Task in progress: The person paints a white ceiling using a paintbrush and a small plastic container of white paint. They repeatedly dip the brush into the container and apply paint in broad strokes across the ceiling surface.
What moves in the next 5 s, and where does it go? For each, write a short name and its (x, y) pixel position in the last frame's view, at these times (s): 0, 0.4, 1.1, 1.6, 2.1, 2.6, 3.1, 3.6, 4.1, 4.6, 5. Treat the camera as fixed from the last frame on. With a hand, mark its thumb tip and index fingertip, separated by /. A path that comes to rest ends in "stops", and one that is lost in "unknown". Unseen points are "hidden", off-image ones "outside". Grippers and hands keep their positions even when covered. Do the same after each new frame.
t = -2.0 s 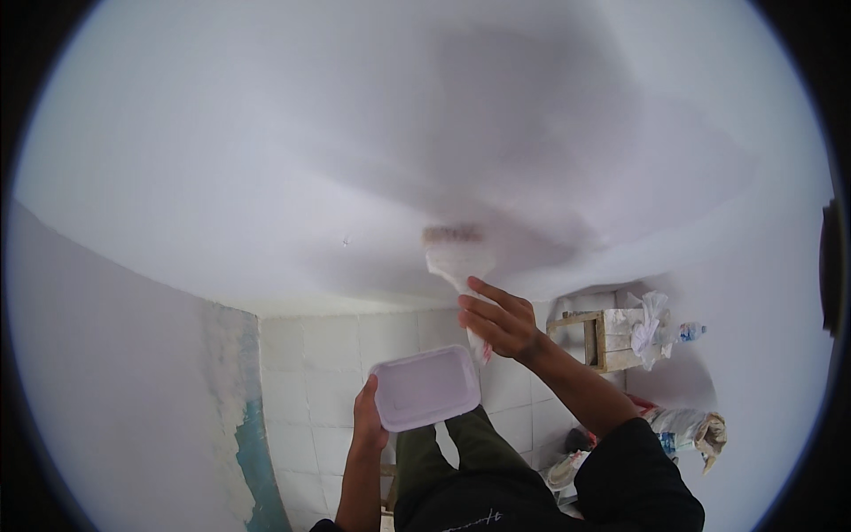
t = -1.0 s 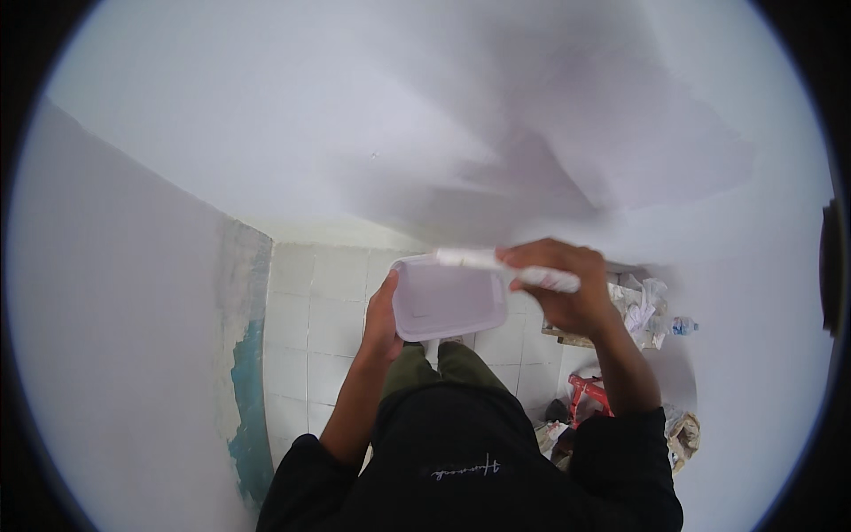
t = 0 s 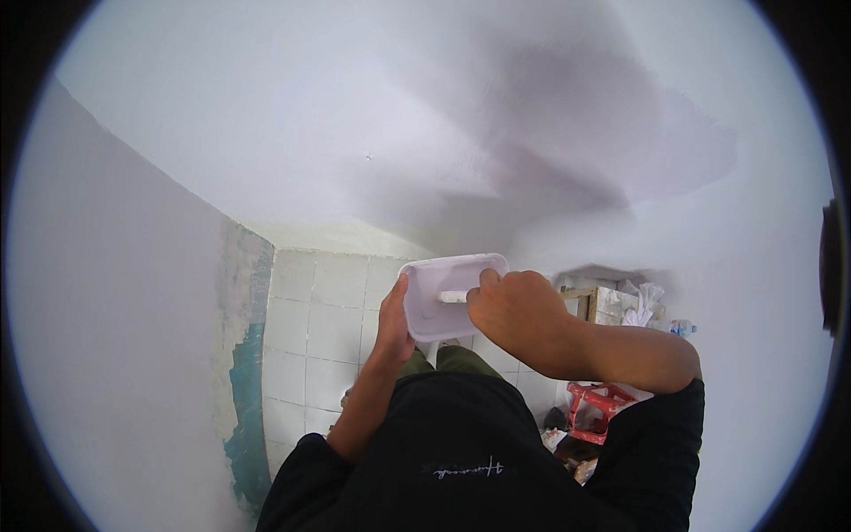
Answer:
wide white paintbrush: (457, 297) (469, 293) (479, 296) (475, 286) (469, 268) (498, 159) (506, 120) (473, 175) (522, 110) (491, 163) (506, 135)
small rectangular plastic paint container: (453, 297) (455, 298) (458, 289) (451, 275) (437, 263) (422, 241) (407, 261) (400, 268) (402, 270) stops
left hand: (400, 275)/(423, 271) (400, 277)/(421, 272) (400, 280)/(423, 272) (392, 267)/(412, 259) (375, 260)/(396, 249) (360, 238)/(383, 227) (348, 259)/(371, 247) (341, 266)/(363, 255) (343, 269)/(365, 258) unknown
right hand: (505, 321)/(494, 308) (506, 324)/(502, 316) (520, 336)/(510, 315) (514, 327)/(504, 304) (505, 308)/(503, 286) (512, 214)/(526, 185) (492, 168)/(496, 157) (472, 206)/(458, 205) (511, 157)/(486, 162) (490, 197)/(469, 206) (500, 176)/(482, 186)

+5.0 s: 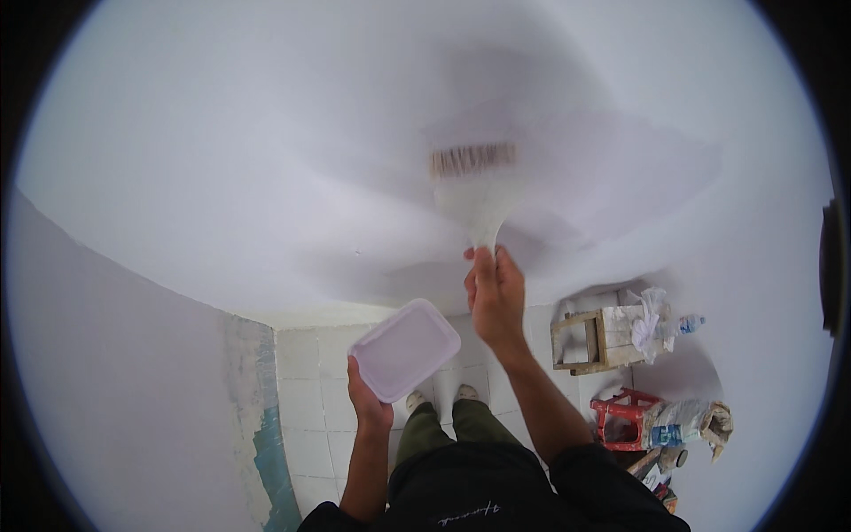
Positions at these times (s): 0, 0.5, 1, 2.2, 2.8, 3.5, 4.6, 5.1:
wide white paintbrush: (479, 201) (467, 203) (462, 236) (499, 184) (524, 162) (493, 178) (479, 214) (468, 257)
small rectangular plastic paint container: (406, 350) (410, 351) (410, 352) (424, 339) (422, 328) hidden (424, 346) (418, 347)
left hand: (348, 358)/(367, 341) (351, 357)/(372, 342) (354, 357)/(373, 343) (364, 341)/(384, 326) (361, 331)/(381, 317) unknown
right hand: (480, 247)/(464, 259) (469, 254)/(454, 266) (470, 271)/(453, 284) (504, 234)/(484, 246) (524, 212)/(502, 226) (500, 227)/(481, 242) (491, 247)/(478, 263) (475, 283)/(477, 290)

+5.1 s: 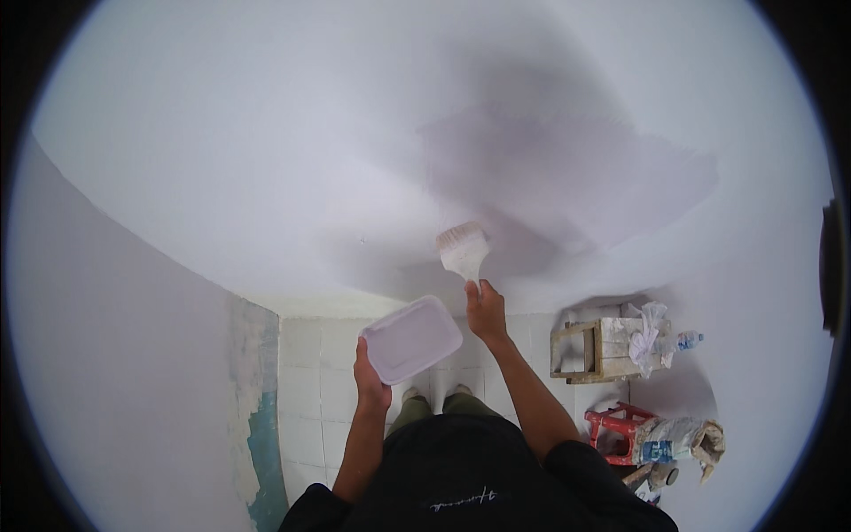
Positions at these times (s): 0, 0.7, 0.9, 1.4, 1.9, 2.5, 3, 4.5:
wide white paintbrush: (465, 257) (442, 192) (459, 217) (454, 227) (460, 202) (498, 176) (491, 258) (490, 231)
right hand: (470, 281)/(472, 289) (449, 235)/(448, 246) (461, 251)/(463, 257) (459, 260)/(462, 265) (466, 240)/(469, 249) (500, 223)/(489, 237) (493, 283)/(493, 290) (505, 268)/(511, 267)

